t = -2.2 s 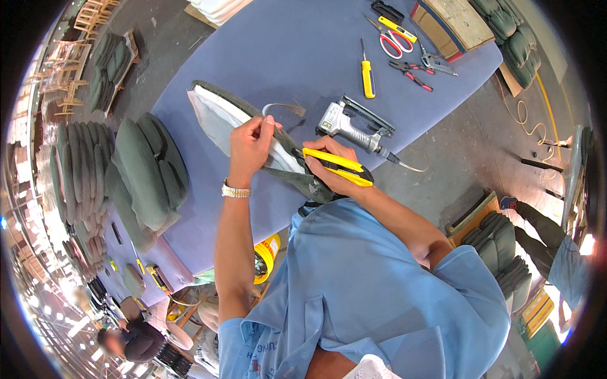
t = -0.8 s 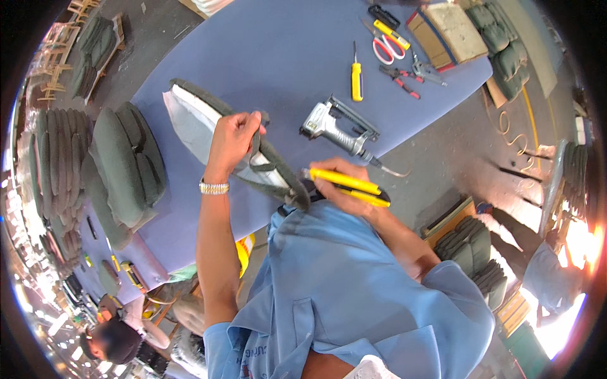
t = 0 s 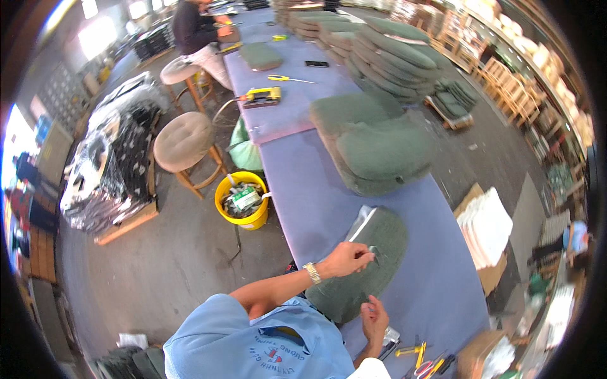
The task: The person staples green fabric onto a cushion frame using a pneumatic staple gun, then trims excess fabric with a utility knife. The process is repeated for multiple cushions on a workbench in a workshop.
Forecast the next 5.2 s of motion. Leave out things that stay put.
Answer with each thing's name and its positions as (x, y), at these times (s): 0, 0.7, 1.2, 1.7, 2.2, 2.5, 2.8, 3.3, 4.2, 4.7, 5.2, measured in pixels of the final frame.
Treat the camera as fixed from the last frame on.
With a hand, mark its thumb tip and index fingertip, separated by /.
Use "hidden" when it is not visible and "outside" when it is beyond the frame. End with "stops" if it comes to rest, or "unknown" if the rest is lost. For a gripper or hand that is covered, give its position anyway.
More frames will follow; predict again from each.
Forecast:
green upholstered cushion: (365, 265) (365, 265) (365, 265) (365, 265) (378, 274) (370, 270) (363, 265) (366, 261) (449, 192) (517, 102) (425, 93)
strip of green fabric: (373, 252) (261, 209) hidden hidden hidden hidden hidden hidden hidden hidden hidden
left hand: (373, 256)/(366, 263) (264, 207)/(263, 208) (241, 188)/(240, 189) (255, 228)/(252, 229) (286, 220)/(284, 225) (312, 263)/(306, 272) (323, 270)/(316, 280) (339, 278)/(334, 250) (344, 245)/(352, 199) (250, 225)/(246, 216) (290, 197)/(292, 186)
right hand: (364, 307)/(371, 297) (365, 278)/(373, 273) (294, 253)/(302, 248) (312, 277)/(322, 275) (377, 312)/(387, 318) (378, 304)/(376, 311) (378, 298)/(369, 305) (379, 295)/(367, 287) (500, 237)/(524, 232) (531, 127)/(571, 150) (425, 153)/(424, 125)

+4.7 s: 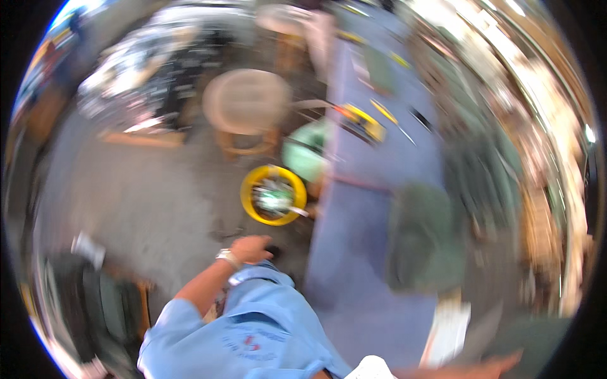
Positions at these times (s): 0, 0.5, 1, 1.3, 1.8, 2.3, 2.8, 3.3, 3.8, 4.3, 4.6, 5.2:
green upholstered cushion: (526, 346) (489, 237) (451, 245) (452, 245) (454, 237) stops
green cushion with loose fabric: (501, 142) (501, 142) (501, 142) (501, 142) (501, 142) (501, 142) (501, 142) (501, 142) (501, 142) (498, 137) (518, 153) (500, 348)
left hand: (270, 257)/(268, 242) (321, 249)/(328, 235) (336, 243)/(344, 231) (334, 244)/(345, 232) (338, 242)/(347, 230) (341, 240)/(349, 230) (304, 252)/(310, 248) (339, 193)/(341, 191) (340, 161)/(331, 163) (337, 162)/(326, 165) (335, 164)/(326, 166) (346, 166)/(336, 165)

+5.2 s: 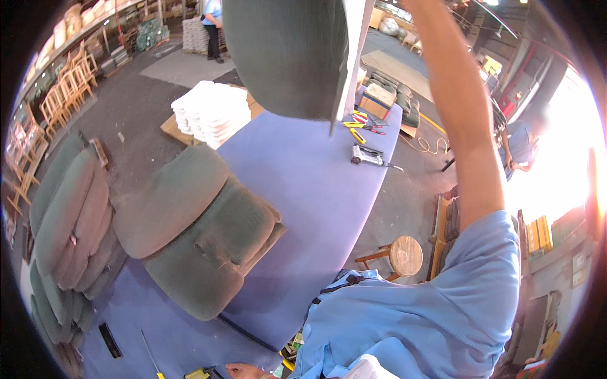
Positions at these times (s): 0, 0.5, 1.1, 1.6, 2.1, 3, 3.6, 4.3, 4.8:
green cushion with loose fabric: (289, 52) (332, 137) (380, 146) (364, 140) (341, 139) (327, 116) (329, 102) (343, 105) (343, 116)
yellow utility knife: (353, 124) (353, 124) (353, 124) (353, 124) (353, 124) (353, 124) (346, 125) (349, 112) (349, 112)
left hand: (232, 354)/(240, 358) (237, 256)/(241, 259) (391, 125)/(379, 119) (401, 129)/(393, 109) (383, 111)/(373, 98) (326, 75)/(316, 72) (316, 72)/(310, 72) (348, 82)/(340, 73) (346, 87)/(339, 77)
right hand: outside (330, 116)/(330, 110) (387, 133)/(378, 126) (384, 122)/(371, 121) (378, 250)/(376, 252) (369, 163)/(367, 157) (349, 135)/(344, 128) (351, 137)/(347, 131) (363, 168)/(355, 152)

